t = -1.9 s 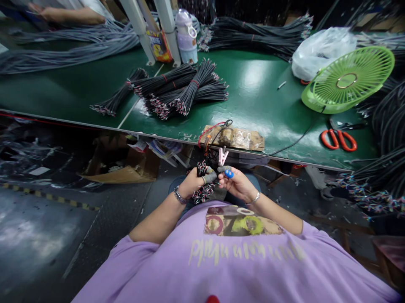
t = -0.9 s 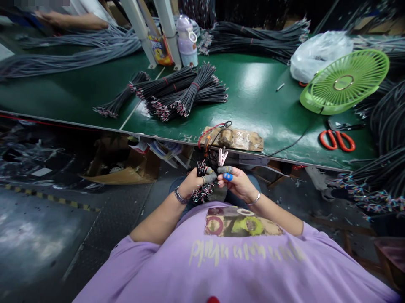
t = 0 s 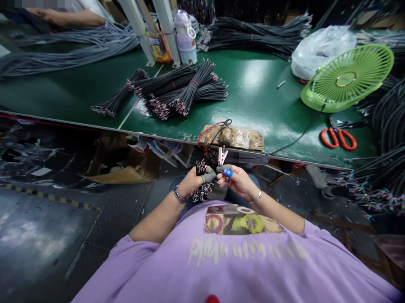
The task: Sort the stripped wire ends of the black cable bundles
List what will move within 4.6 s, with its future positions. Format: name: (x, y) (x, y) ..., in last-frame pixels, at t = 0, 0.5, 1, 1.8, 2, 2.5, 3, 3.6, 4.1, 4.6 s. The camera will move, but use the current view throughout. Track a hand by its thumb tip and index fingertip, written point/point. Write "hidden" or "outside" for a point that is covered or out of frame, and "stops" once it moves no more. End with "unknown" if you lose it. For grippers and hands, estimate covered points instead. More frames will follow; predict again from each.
left hand: (218, 176)/(213, 178) (219, 176)/(215, 174) (219, 180)/(216, 180) (215, 177)/(213, 177) (213, 177)/(213, 177) (214, 176)/(213, 176) (217, 179)/(215, 179) (215, 178)/(214, 177) (210, 170)/(209, 169) (215, 166)/(213, 166)
right hand: (226, 172)/(222, 172) (222, 174)/(222, 171) (220, 169)/(224, 175) (224, 171)/(222, 173) (223, 170)/(222, 173) (224, 171)/(222, 173) (223, 173)/(222, 175) (222, 176)/(222, 174) (227, 153)/(220, 162) (227, 144)/(218, 152)

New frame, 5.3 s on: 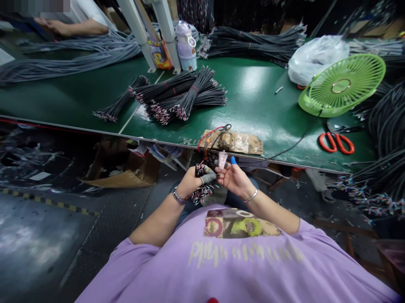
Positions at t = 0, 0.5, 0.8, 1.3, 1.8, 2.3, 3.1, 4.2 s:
left hand: (217, 177)/(213, 176) (216, 186)/(217, 178) (218, 188)/(219, 176) (218, 185)/(211, 185) (218, 186)/(211, 184) (218, 185)/(212, 184) (218, 185)/(212, 183) (218, 173)/(216, 171)
right hand: (230, 156)/(221, 165) (214, 182)/(215, 177) (214, 181)/(214, 178) (217, 183)/(215, 178) (221, 175)/(221, 177) (221, 175)/(221, 178) (220, 181)/(219, 178) (227, 149)/(218, 158)

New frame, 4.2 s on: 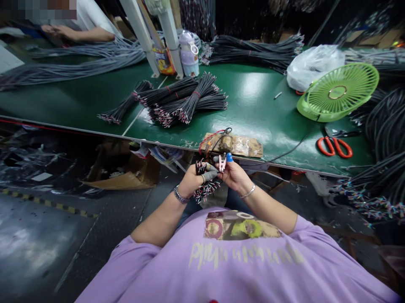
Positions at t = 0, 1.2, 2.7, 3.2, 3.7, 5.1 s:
black cable bundle with stripped ends: (203, 181) (211, 191) (207, 191) (206, 193) (198, 181) (211, 186)
left hand: (219, 175)/(216, 173) (218, 190)/(219, 183) (215, 183)/(213, 182) (216, 187)/(215, 185) (213, 175)/(213, 173) (227, 178)/(230, 177)
right hand: (228, 152)/(218, 161) (215, 181)/(216, 177) (225, 178)/(222, 177) (221, 184)/(221, 185) (228, 154)/(219, 162) unknown

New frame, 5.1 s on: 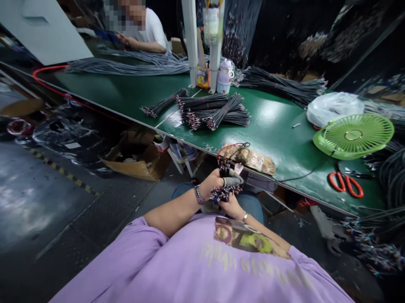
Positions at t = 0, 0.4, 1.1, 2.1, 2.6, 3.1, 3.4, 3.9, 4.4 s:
black cable bundle with stripped ends: (225, 186) (227, 190) (211, 196) (216, 202) (218, 202) (219, 202) (219, 203) (219, 198) (223, 202)
left hand: (243, 182)/(244, 183) (235, 183)/(240, 186) (220, 190)/(222, 198) (226, 206)/(226, 207) (228, 203)/(228, 209) (230, 205)/(230, 207) (230, 206)/(229, 207) (230, 199)/(230, 205) (236, 198)/(230, 208)

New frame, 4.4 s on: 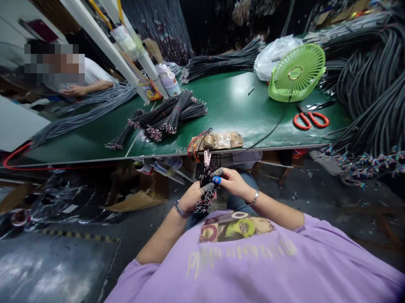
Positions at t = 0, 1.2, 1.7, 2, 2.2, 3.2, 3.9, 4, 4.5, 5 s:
black cable bundle with stripped ends: (206, 193) (206, 188) (204, 188) (204, 188) (203, 188) (194, 184) (194, 176) (194, 176) (196, 176) (199, 181)
left hand: (215, 183)/(217, 195) (212, 183)/(209, 182) (210, 182)/(208, 182) (210, 182)/(208, 181) (210, 181)/(207, 182) (204, 180)/(204, 178) (203, 171)/(203, 169) (203, 170)/(203, 168) (206, 171)/(206, 170) (209, 176)/(207, 176)
right hand: (214, 179)/(213, 179) (215, 171)/(214, 173) (213, 174)/(213, 174) (212, 174)/(212, 174) (212, 177)/(212, 175) (213, 163)/(214, 168) (210, 153)/(207, 159) (209, 152)/(206, 159) (208, 151)/(205, 158) (216, 156)/(211, 167)

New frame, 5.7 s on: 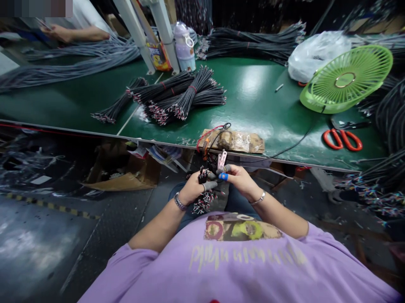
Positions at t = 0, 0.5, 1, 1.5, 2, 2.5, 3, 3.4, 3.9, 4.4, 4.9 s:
black cable bundle with stripped ends: (204, 189) (205, 188) (210, 189) (210, 189) (208, 188) (199, 180) (204, 179) (206, 187) stops
left hand: (219, 185)/(216, 180) (219, 182)/(215, 184) (216, 182)/(213, 181) (216, 181)/(213, 180) (219, 183)/(215, 179) (214, 176)/(212, 171) (220, 176)/(217, 172) (219, 181)/(213, 185) (221, 190)/(220, 182) (219, 182)/(214, 183) (217, 181)/(213, 181)
right hand: (219, 176)/(219, 174) (220, 180)/(218, 176) (224, 173)/(222, 175) (223, 175)/(222, 175) (220, 180)/(220, 178) (228, 149)/(218, 159) (229, 150)/(218, 159) (227, 165)/(223, 175) (216, 181)/(217, 178) (222, 180)/(219, 176) (227, 175)/(224, 175)

